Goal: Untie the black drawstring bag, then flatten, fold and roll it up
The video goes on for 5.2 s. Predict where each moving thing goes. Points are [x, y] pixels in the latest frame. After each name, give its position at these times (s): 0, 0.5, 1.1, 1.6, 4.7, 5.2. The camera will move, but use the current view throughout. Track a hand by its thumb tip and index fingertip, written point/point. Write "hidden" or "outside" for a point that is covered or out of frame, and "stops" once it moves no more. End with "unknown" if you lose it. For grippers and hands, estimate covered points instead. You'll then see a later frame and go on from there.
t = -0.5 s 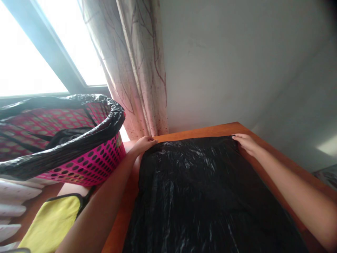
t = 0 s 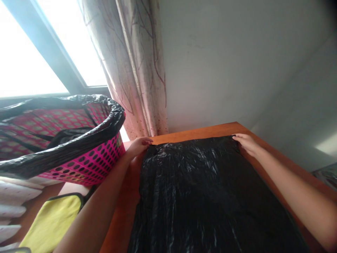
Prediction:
black plastic drawstring bag: [204, 193] [206, 191] [205, 190] [201, 188] [189, 187] [197, 192]
left hand: [150, 147]/[152, 142] [152, 138]/[151, 136] [155, 139]/[152, 139] [154, 134]/[153, 135] unknown

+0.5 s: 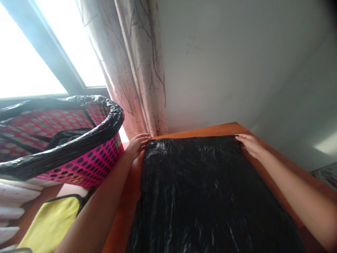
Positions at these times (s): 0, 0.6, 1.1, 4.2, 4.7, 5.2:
black plastic drawstring bag: [205, 191] [204, 191] [200, 189] [189, 188] [196, 192] [188, 189]

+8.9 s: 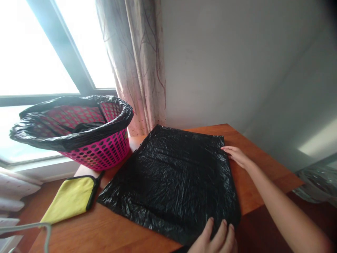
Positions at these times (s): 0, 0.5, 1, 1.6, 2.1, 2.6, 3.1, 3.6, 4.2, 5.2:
black plastic drawstring bag: [179, 179] [183, 179] [182, 177] [159, 183] [162, 183] [159, 179] [162, 180] [158, 181] [160, 183] [164, 172]
left hand: [232, 252]/[235, 240] [217, 228]/[224, 235] [170, 212]/[170, 203] [118, 201]/[119, 200] [117, 208]/[119, 209] [127, 201]/[127, 193] [144, 201]/[145, 181] [136, 204]/[142, 189] [118, 226]/[143, 206] [123, 208]/[123, 202]
right hand: [224, 150]/[221, 149] [228, 150]/[226, 149] [218, 122]/[217, 128] [169, 133]/[169, 133] [176, 136]/[177, 130] [173, 133]/[173, 129] [166, 142]/[167, 136] [188, 158]/[180, 158] [189, 176]/[185, 178] [221, 152]/[217, 143]

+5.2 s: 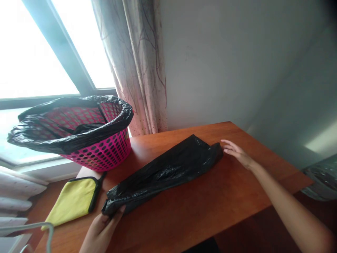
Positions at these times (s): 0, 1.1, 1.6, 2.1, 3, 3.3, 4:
black plastic drawstring bag: [166, 173] [162, 177] [161, 180] [164, 177] [166, 175] [165, 175] [163, 172]
right hand: [224, 150]/[220, 141] [219, 146]/[213, 145] [213, 147]/[210, 145] [207, 146]/[203, 140] [192, 155]/[189, 147] [198, 147]/[198, 139] [203, 148]/[203, 149]

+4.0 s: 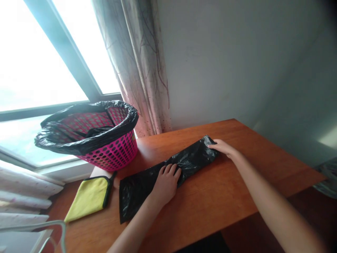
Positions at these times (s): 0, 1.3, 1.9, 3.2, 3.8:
black plastic drawstring bag: [168, 170] [172, 169] [167, 175] [163, 178] [141, 199]
left hand: [175, 179]/[182, 170] [165, 198]/[171, 190] [154, 192]/[153, 188] [162, 196]/[166, 180] [158, 205]/[160, 183]
right hand: [207, 146]/[207, 147] [162, 191]/[155, 187] [163, 207]/[156, 201] [175, 169]/[172, 158] [154, 173]/[146, 165]

